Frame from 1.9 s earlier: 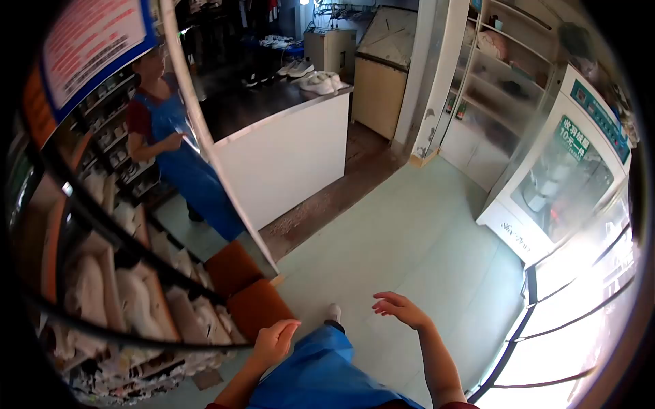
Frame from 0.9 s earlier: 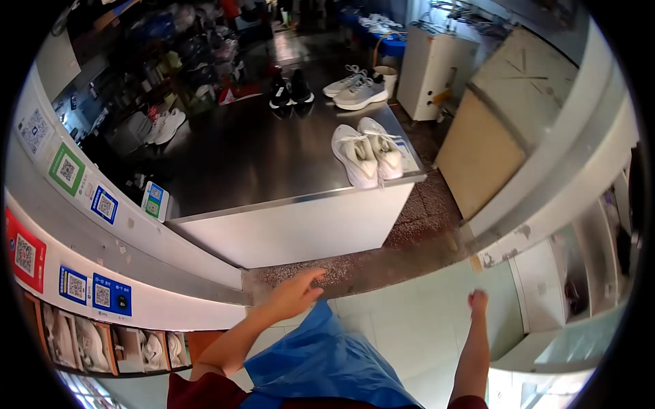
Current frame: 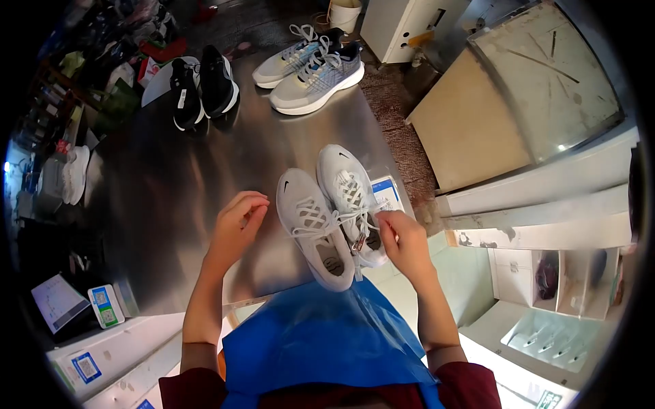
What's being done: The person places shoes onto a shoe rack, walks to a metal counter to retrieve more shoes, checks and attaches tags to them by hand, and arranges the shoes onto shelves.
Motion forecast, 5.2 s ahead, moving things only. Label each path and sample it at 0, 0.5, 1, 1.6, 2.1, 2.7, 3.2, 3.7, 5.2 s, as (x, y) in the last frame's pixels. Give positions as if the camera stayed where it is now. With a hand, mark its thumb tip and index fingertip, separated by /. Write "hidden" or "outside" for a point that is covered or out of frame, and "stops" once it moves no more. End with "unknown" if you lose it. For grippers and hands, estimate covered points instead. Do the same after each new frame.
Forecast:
left hand: (263, 209)/(266, 203) (342, 172)/(336, 169) (344, 181)/(336, 176) (340, 200)/(347, 185) (340, 195)/(347, 182) (228, 111)/(229, 106) (170, 60)/(171, 61) (179, 108)/(180, 107) (175, 93)/(166, 95)
right hand: (383, 224)/(380, 215) (347, 248)/(352, 241) (348, 246)/(351, 241) (348, 244)/(353, 240) (350, 248)/(358, 239) (337, 249)/(345, 230) (339, 250)/(348, 225) (340, 251)/(351, 228) (336, 247)/(348, 223)

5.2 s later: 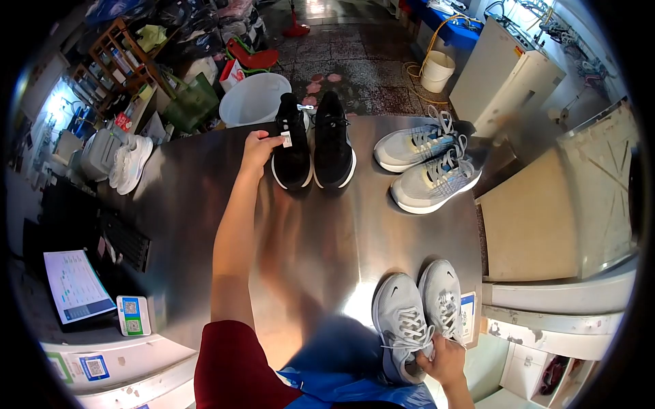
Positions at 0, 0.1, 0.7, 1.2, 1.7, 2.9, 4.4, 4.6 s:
pair of white Nike sneakers: (418, 319) (418, 319) (420, 316) (419, 319) (417, 338) outside hidden hidden
pair of black sneakers with white soles: (312, 143) (312, 143) (313, 145) (321, 145) (244, 288) hidden hidden (88, 390)
left hand: (283, 139)/(268, 133) (284, 139)/(270, 134) (314, 107)/(316, 103) (309, 123)/(315, 118) (192, 290)/(185, 266) unknown
right hand: (417, 354)/(435, 337) (417, 354)/(435, 337) (419, 354)/(434, 336) (421, 354)/(435, 336) (421, 354)/(435, 331) outside unknown

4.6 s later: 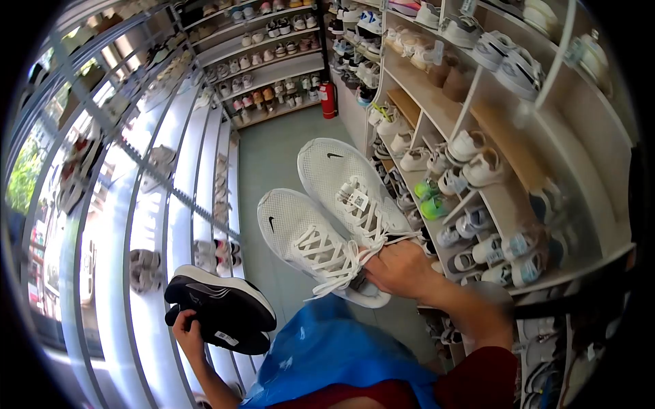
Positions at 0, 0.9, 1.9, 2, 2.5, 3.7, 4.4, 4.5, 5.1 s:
pair of white Nike sneakers: (335, 220) (314, 57) (300, 17) (302, 19) (307, 22) (267, 99) (273, 144) (284, 151) (321, 186)
pair of black sneakers with white soles: (223, 311) (255, 76) (269, 48) (274, 47) (288, 43) (326, 82) (426, 106) (434, 110) (435, 113)
left hand: (195, 322)/(194, 315) (239, 80)/(240, 78) (261, 51)/(263, 51) (267, 49)/(268, 49) (282, 44)/(284, 44) (328, 75)/(331, 78) (426, 103)/(433, 106) (439, 108)/(443, 110) (451, 117)/(456, 113)
right hand: (373, 265)/(367, 256) (324, 68)/(324, 63) (302, 18)/(310, 13) (304, 19)/(312, 15) (308, 21)/(316, 17) (258, 98)/(260, 104) (262, 141)/(264, 154) (270, 148)/(273, 161) (305, 182)/(313, 198)

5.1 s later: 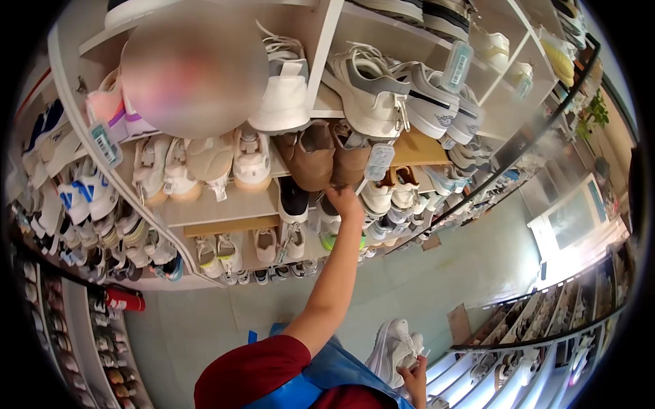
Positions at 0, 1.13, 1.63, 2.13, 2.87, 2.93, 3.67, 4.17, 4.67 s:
pair of white Nike sneakers: (395, 354) (241, 288) (181, 228) (187, 221) hidden hidden hidden hidden hidden
left hand: (348, 190)/(329, 177) (187, 271)/(176, 259) (179, 254)/(165, 240) (183, 242)/(160, 226) (231, 309)/(224, 307) (258, 318)/(250, 322) (438, 245)/(433, 243) (532, 225)/(530, 225) (534, 196)/(531, 195)
right hand: (400, 368)/(415, 356) (260, 296)/(259, 268) (182, 210)/(190, 200) (207, 233)/(209, 207) (359, 336)/(357, 321) (390, 340)/(389, 330) (477, 343)/(477, 345) (514, 301)/(511, 304) (542, 239)/(540, 241)

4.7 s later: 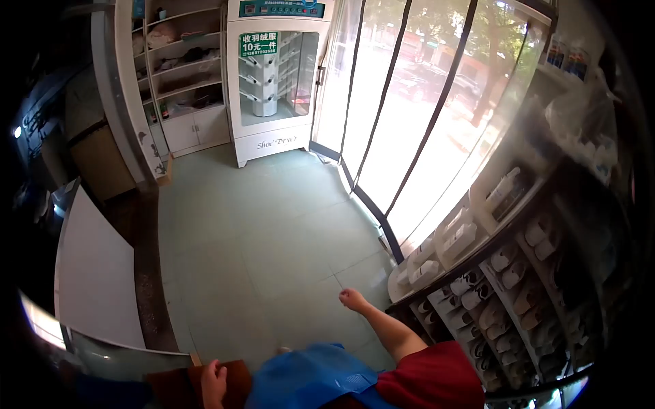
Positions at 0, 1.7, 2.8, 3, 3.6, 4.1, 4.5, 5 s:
pair of grey and blue sneakers: hidden (39, 170) (36, 188) (37, 172) (75, 123) (95, 115) (106, 116) (125, 133)
left hand: (224, 368)/(216, 362) (58, 163)/(57, 165) (39, 191)/(39, 193) (41, 174)/(41, 175) (83, 131)/(82, 132) (104, 123)/(103, 125) (117, 128)/(117, 129) (143, 147)/(141, 148)
right hand: (340, 299)/(340, 300) (134, 157)/(135, 158) (64, 188)/(64, 188) (42, 179)/(41, 181) (73, 133)/(71, 130) (93, 125)/(93, 121) (102, 129)/(103, 123) (126, 146)/(125, 141)

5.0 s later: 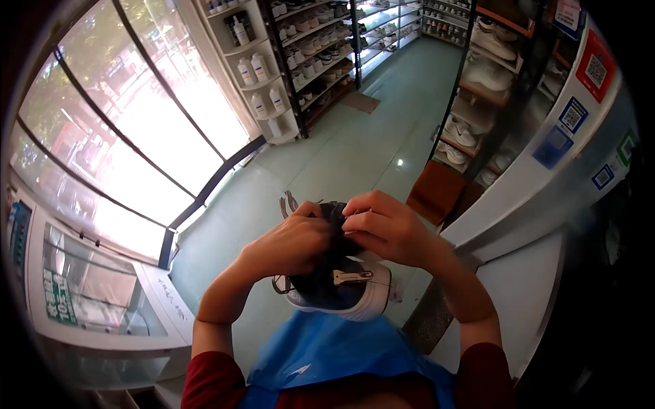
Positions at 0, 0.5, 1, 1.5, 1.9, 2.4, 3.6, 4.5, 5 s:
pair of grey and blue sneakers: (337, 266) (361, 78) (386, 32) (387, 13) (389, 8) (406, 2) stops
left hand: (314, 257)/(319, 253) (343, 99)/(346, 96) (380, 37)/(378, 34) (386, 30)/(385, 29) (386, 13)/(386, 13) (398, 6)/(397, 7) (401, 4)/(401, 5) stops
right hand: (355, 231)/(352, 224) (373, 70)/(371, 73) (383, 24)/(383, 25) (385, 18)/(385, 20) (390, 18)/(390, 20) (399, 7)/(399, 9) (403, 5)/(403, 7) stops

